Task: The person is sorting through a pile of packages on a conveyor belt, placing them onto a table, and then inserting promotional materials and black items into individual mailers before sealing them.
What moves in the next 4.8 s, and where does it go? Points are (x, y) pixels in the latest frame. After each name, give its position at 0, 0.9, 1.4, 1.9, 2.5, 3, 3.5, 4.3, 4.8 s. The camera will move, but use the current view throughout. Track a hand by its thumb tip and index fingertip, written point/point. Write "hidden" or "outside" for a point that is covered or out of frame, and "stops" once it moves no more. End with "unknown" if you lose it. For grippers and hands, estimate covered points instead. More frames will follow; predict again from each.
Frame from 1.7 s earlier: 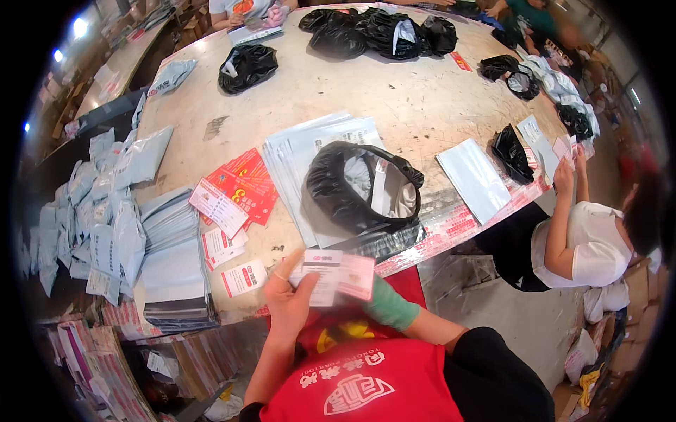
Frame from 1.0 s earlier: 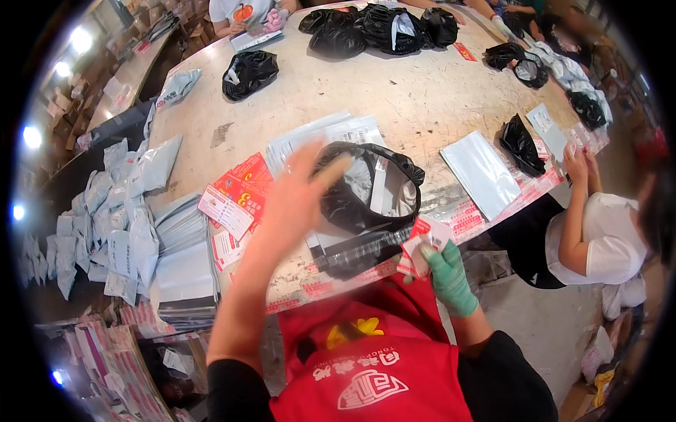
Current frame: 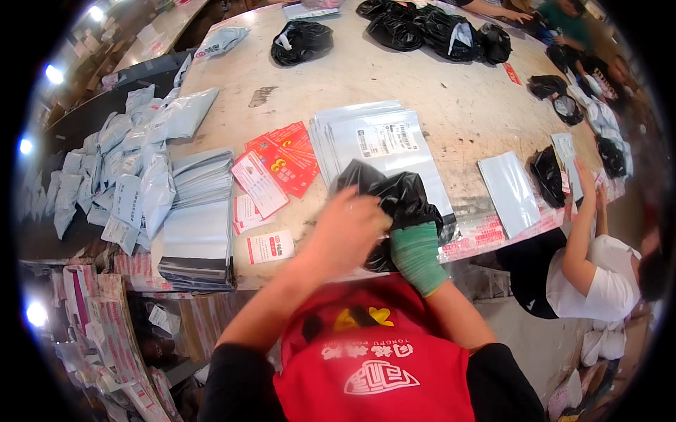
black plastic-wrapped item: (389, 206) (458, 216) (401, 238) (396, 244) (390, 252) hidden hidden hidden hidden
grey mailer with shipping label: (393, 156) (393, 156) (418, 167) (416, 168) (404, 176) (389, 177) (382, 185) (378, 210) (373, 215)
left hand: (376, 235)/(385, 220) (384, 235)/(386, 206) (363, 201)/(366, 195) (392, 232)/(400, 219) (371, 257)/(382, 253) (355, 246)/(352, 241) (347, 244)/(350, 239) (344, 275)/(346, 281) (322, 292)/(329, 286)
right hand: (389, 231)/(387, 213) (459, 244)/(469, 207) (393, 271)/(374, 244) (375, 248)/(381, 235) (383, 210)/(390, 190) (369, 212)/(376, 186) (362, 185)/(369, 164) (390, 271)/(391, 259) (468, 285)/(472, 285)

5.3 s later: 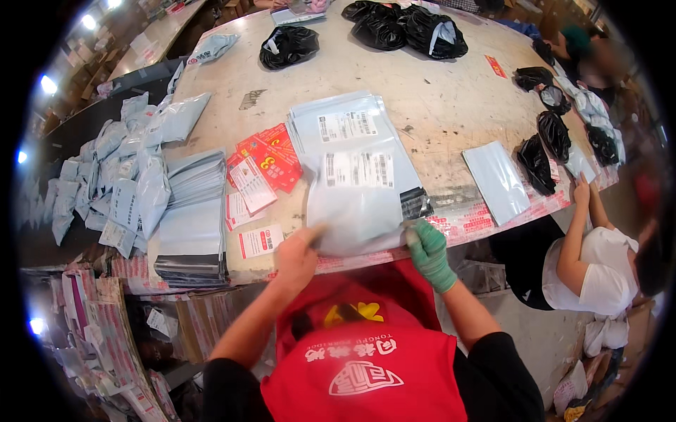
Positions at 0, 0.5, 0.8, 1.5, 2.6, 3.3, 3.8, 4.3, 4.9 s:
grey mailer with shipping label: (356, 203) (361, 213) (338, 209) (138, 192) (138, 192) (138, 192) (138, 192) (138, 192) hidden
thick stack of grey mailers: (193, 218) (193, 218) (193, 218) (193, 218) (193, 218) (193, 218) (193, 218) (211, 243) (228, 262)
thin stack of grey mailers: hidden hidden hidden hidden (215, 261) (213, 252) (215, 247) (357, 178) (366, 171)
left hand: (316, 239)/(324, 223) (335, 222)/(327, 213) (311, 227)/(316, 219) (190, 213)/(162, 201) (225, 259)/(221, 253) (215, 257)/(213, 255) (186, 254)/(164, 239) (193, 207)/(186, 186) (219, 255)/(213, 235)
right hand: (406, 232)/(405, 229) (392, 230)/(386, 213) (396, 235)/(393, 214) (443, 207)/(443, 195) (310, 243)/(298, 234) (292, 248)/(283, 240) (236, 224)/(233, 226) (399, 190)/(392, 180) (406, 185)/(403, 174)

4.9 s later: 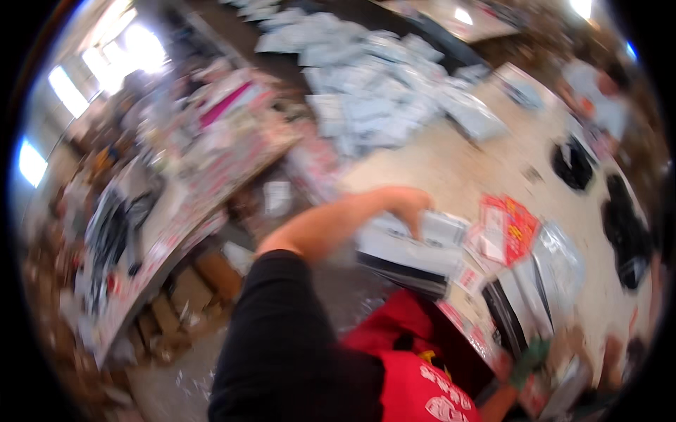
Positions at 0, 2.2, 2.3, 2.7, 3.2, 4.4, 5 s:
thick stack of grey mailers: (412, 248) (208, 136) (194, 133) (137, 149) (130, 223) hidden hidden
thin stack of grey mailers: (528, 301) hidden hidden hidden hidden (622, 364) (622, 364)
left hand: (414, 237)/(421, 218) (218, 169)/(206, 154) (196, 161)/(185, 147) (146, 160)/(127, 160) (136, 241)/(123, 238) (514, 318)/(533, 294) (493, 326)/(512, 301)
right hand: (534, 336)/(540, 328) (441, 299)/(439, 281) (441, 299)/(438, 282) (447, 289)/(449, 271) (442, 278)/(440, 261) (531, 367)/(541, 361) (528, 342)/(535, 341)

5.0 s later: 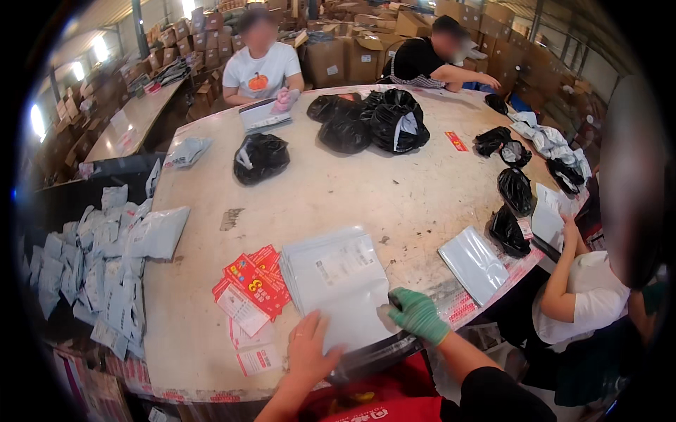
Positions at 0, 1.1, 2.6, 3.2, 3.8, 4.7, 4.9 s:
black plastic-wrapped item: (346, 133) (390, 177) (362, 306) (362, 306) (369, 308) (362, 293) (370, 291)
white promo card with red border: (243, 310) (243, 310) (341, 357) (344, 388) hidden hidden hidden
white and pink promo card: (259, 359) (259, 359) (283, 377) (327, 363) (404, 289) hidden hidden
left hand: (341, 345)/(325, 317) (360, 339)/(350, 311) (270, 393)/(272, 388) (312, 369)/(303, 359) (345, 288)/(342, 271) (276, 348)/(249, 331) outside
right hand: (386, 306)/(392, 294) (431, 179)/(430, 162) (344, 362)/(337, 354) (341, 378)/(336, 370) (419, 299)/(410, 281) (380, 305)/(357, 284) (377, 300)/(359, 285)

